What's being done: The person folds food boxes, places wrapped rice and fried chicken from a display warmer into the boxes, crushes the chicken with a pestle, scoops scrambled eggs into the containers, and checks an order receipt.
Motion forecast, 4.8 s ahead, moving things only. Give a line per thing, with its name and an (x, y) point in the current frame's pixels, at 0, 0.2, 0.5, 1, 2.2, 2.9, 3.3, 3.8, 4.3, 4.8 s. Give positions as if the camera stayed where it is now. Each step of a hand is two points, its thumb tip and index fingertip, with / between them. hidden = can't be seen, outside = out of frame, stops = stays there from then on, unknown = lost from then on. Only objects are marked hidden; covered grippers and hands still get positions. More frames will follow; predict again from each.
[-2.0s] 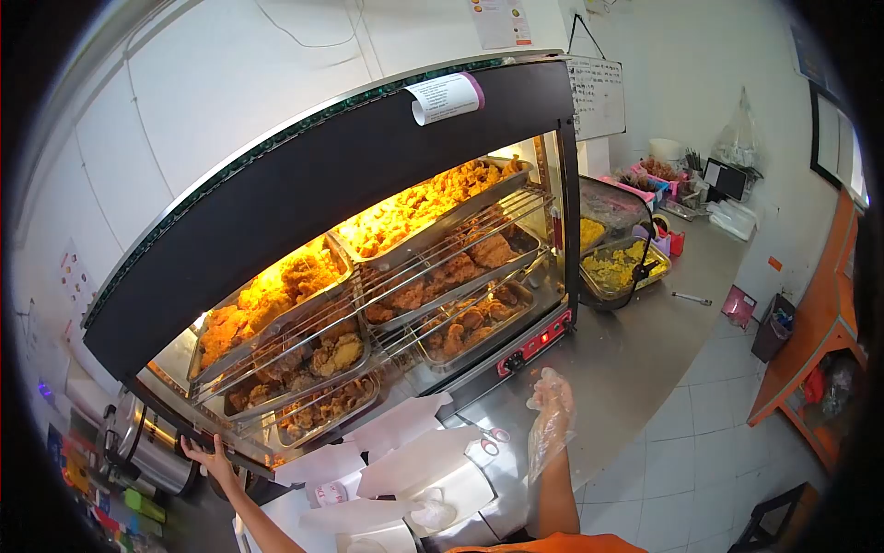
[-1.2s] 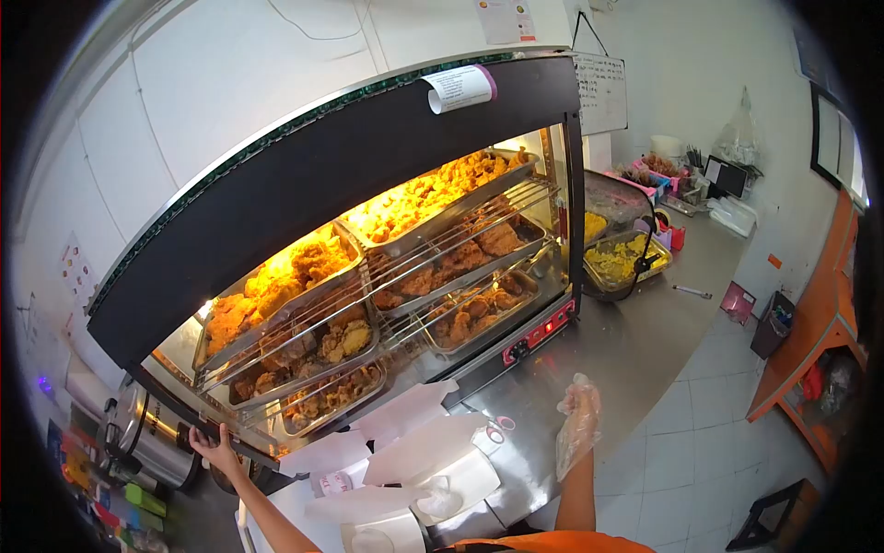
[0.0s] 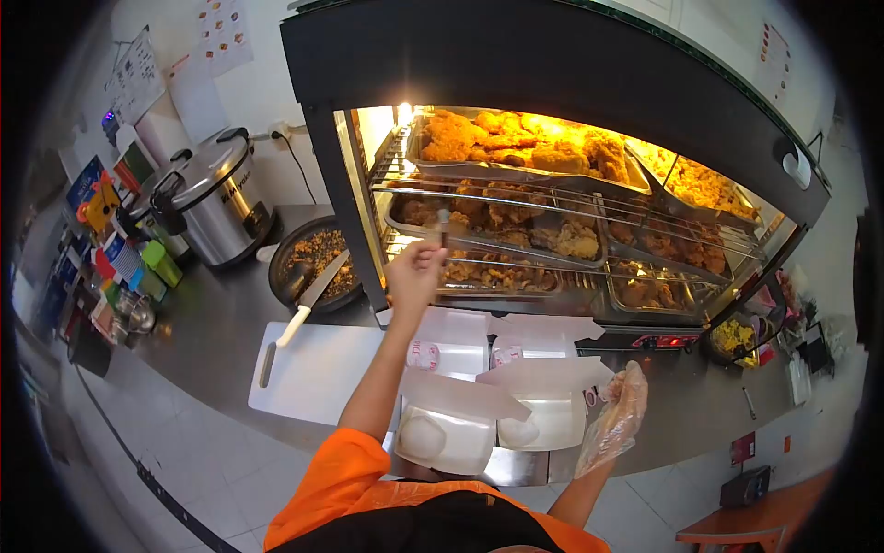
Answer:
sliding glass warmer door: (532, 221) (594, 226) (622, 232) (654, 236) (678, 259) stops
metal tray of fried chicken: (495, 224) (495, 224) (495, 224) (495, 224) (498, 230) (474, 250) (486, 249) stops
left hand: (443, 252)/(438, 247) (511, 258)/(504, 251) (548, 262)/(542, 253) (571, 270)/(570, 256) (284, 327)/(288, 324) (401, 313)/(409, 308) (382, 323)/(389, 319) (383, 307)/(386, 283) (375, 309)/(379, 291) (373, 326)/(378, 310)
right hand: (636, 375)/(632, 368) (633, 377)/(630, 370) (665, 395)/(663, 387) (635, 366)/(633, 356) (451, 247)/(454, 237) (441, 261)/(447, 243) (391, 207)/(424, 214) (404, 211)/(440, 208) (424, 214)/(447, 192) (440, 233)/(433, 198)

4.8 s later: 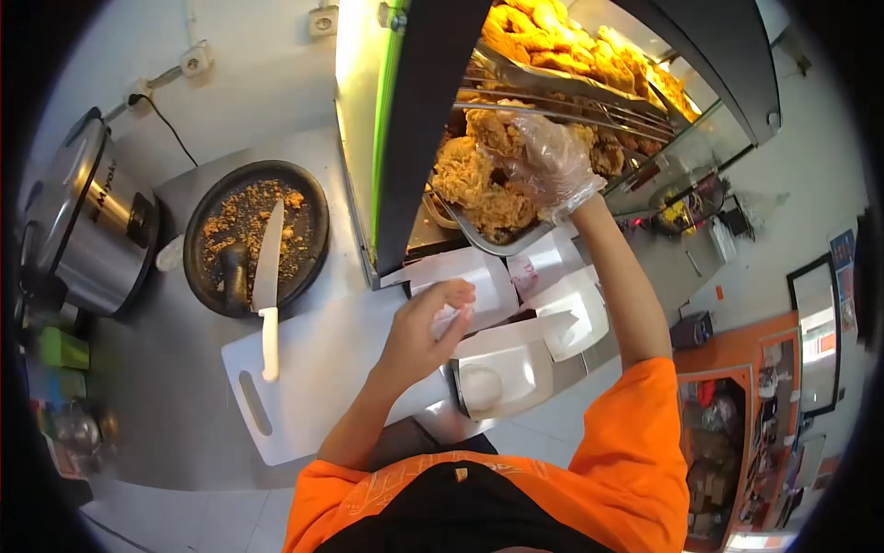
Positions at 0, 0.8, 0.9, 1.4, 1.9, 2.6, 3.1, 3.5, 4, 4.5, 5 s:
round fried chicken piece: (496, 130) (609, 232) (621, 258) (638, 317) (656, 308) (637, 306) (602, 333) (506, 363) stops
large fried chicken piece: (463, 169) (463, 169) (463, 169) (463, 169) (463, 169) (463, 169) (463, 169) (463, 169) (463, 169) (527, 145) (510, 149)
left hand: (471, 314)/(469, 290) (500, 363)/(505, 347) (501, 362)/(506, 345) (505, 354)/(503, 339) (500, 357)/(490, 346) (500, 354)/(488, 341) (442, 393)/(430, 384) (403, 409)/(395, 400) (374, 409)/(368, 397) (355, 402)/(349, 391) (364, 401)/(358, 389)
right hand: (510, 162)/(506, 116) (644, 240)/(628, 216) (656, 265)/(634, 239) (657, 325)/(645, 304) (672, 309)/(661, 293) (653, 306)/(638, 293) (623, 330)/(599, 318) (510, 358)/(517, 339) (520, 227)/(525, 197) (579, 150)/(560, 139) (538, 177)/(544, 149)

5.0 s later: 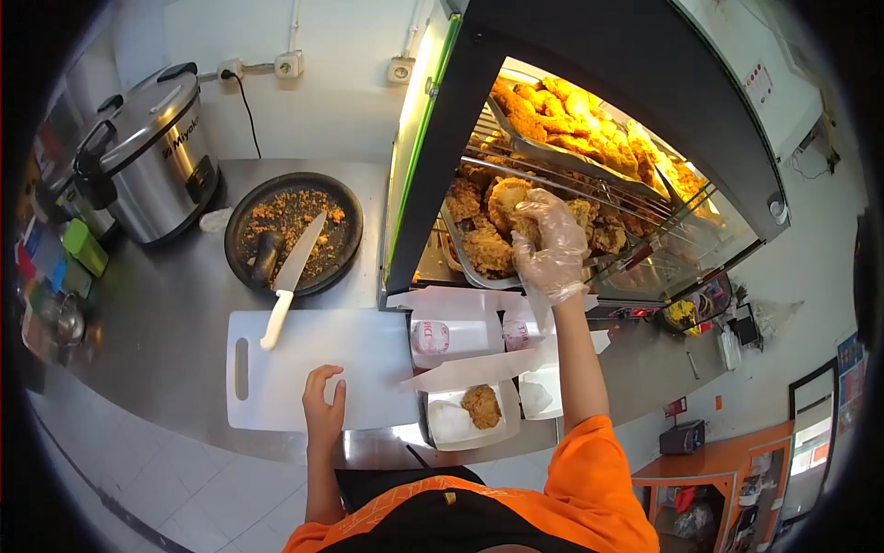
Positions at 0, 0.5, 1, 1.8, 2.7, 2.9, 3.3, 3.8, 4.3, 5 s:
metal tray of fried chicken: (532, 228) (532, 228) (532, 228) (532, 228) (532, 228) (532, 228) (530, 208) (540, 197) (530, 197) (530, 197)
large fried chicken piece: (511, 205) hidden hidden hidden (603, 231) (603, 231) (603, 231) hidden hidden hidden
triangular fried chicken piece: hidden hidden hidden (511, 204) (557, 376) (556, 386) stops
left hand: (340, 384)/(339, 373) (357, 389)/(356, 377) (352, 393)/(350, 381) (495, 323)/(490, 287) (449, 364)/(447, 347) (437, 375)/(434, 358) (422, 377)/(418, 364) (417, 384)/(413, 369) (657, 297)/(669, 275) (781, 224)/(786, 209)
right hand: (526, 227)/(533, 205) (465, 195)/(470, 191) (468, 195)/(474, 180) (544, 222)/(560, 206) (566, 364)/(587, 350) (554, 296)/(613, 278) (531, 220)/(595, 229) (546, 244)/(580, 231) (621, 356)/(626, 355) (662, 391)/(663, 390)

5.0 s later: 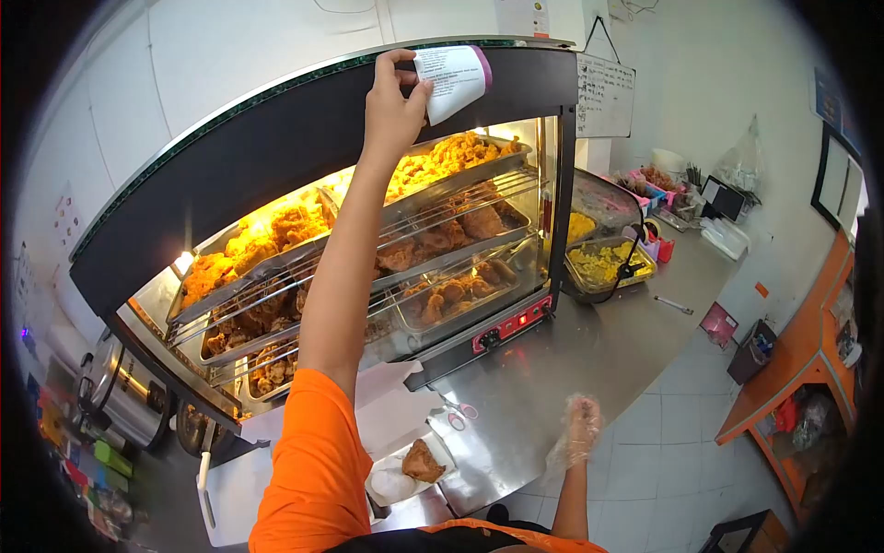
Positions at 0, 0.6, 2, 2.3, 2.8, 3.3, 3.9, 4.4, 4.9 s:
fried chicken piece: hidden hidden hidden hidden hidden (251, 381) (315, 446) stops
fried chicken piece: hidden hidden hidden hidden hidden hidden hidden (292, 286) (316, 369)
left hand: (429, 82)/(411, 60) (418, 98)/(403, 77) (242, 488)/(245, 479) (248, 481)/(251, 473) (242, 469)/(244, 461) (254, 502)/(263, 487) (258, 505)/(264, 484) (261, 504)/(265, 483) (265, 508)/(269, 486)
right hand: (574, 403)/(578, 400) (534, 394)/(535, 392) (204, 351)/(230, 319) (219, 342)/(241, 311) (224, 336)/(249, 311) (227, 403)/(229, 372) (257, 430)/(265, 421) (240, 320)/(270, 310) (257, 390)/(267, 359)

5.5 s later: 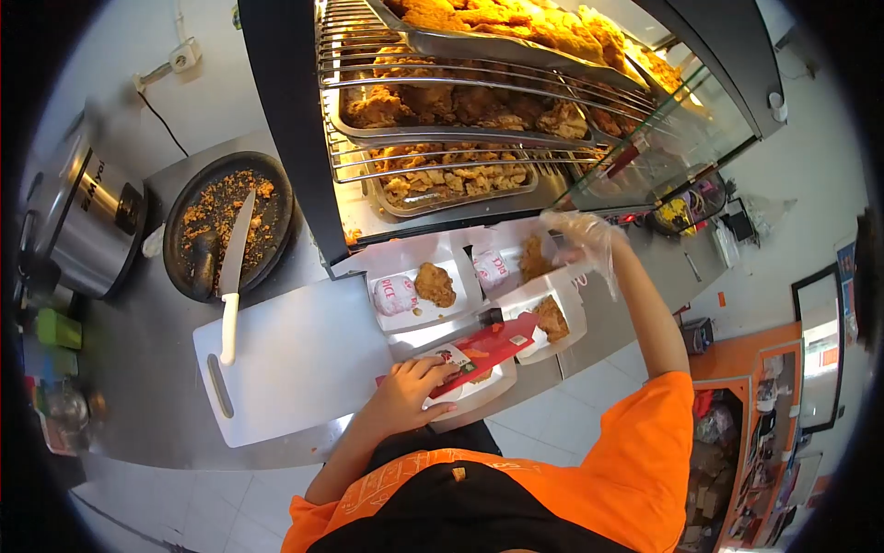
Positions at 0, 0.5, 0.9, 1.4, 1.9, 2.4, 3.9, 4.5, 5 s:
sliding glass warmer door: (663, 138) (660, 137) (523, 136) (483, 130) stops
black stone pestle: (203, 264) (203, 264) (203, 264) (203, 264) (188, 251) (409, 430) (501, 353) (501, 358) (481, 360)
left hand: (454, 406)/(454, 366) (412, 394)/(390, 356) (360, 394)/(335, 365) (189, 407)/(179, 390) (201, 428)/(195, 411) (332, 428)/(336, 406) (400, 422)/(405, 400) (387, 423)/(391, 402) (414, 414)/(416, 392)
right hand: (553, 219)/(557, 229) (606, 151)/(621, 144) (432, 162)/(451, 165) (207, 261)/(234, 227) (176, 266)/(196, 230) (396, 450)/(382, 414) (471, 345)/(480, 339) (471, 349)/(479, 341) (456, 354)/(463, 343)

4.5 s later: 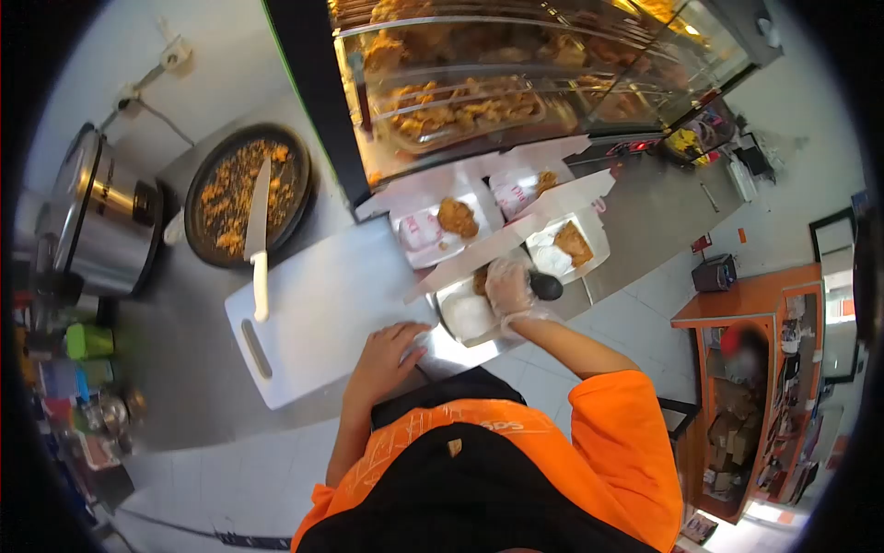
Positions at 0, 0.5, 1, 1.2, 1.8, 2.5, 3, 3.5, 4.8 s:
black stone pestle: (529, 283) (512, 287) (511, 288) (513, 288) (538, 269) (525, 267) (534, 262) (606, 234) (597, 226)
left hand: (423, 350)/(426, 329) (449, 340)/(449, 317) (505, 349)/(494, 330) (507, 353)/(497, 336) (463, 368)/(451, 352) (399, 372)/(389, 356) (405, 368)/(397, 352) (450, 341)/(440, 325) (579, 253)/(579, 229)
right hand: (498, 275)/(505, 267) (484, 281)/(490, 270) (487, 300)/(489, 288) (491, 303)/(491, 291) (501, 275)/(498, 266) (516, 271)/(507, 265) (517, 263)/(515, 261) (602, 232)/(596, 224) (594, 222)/(592, 220)

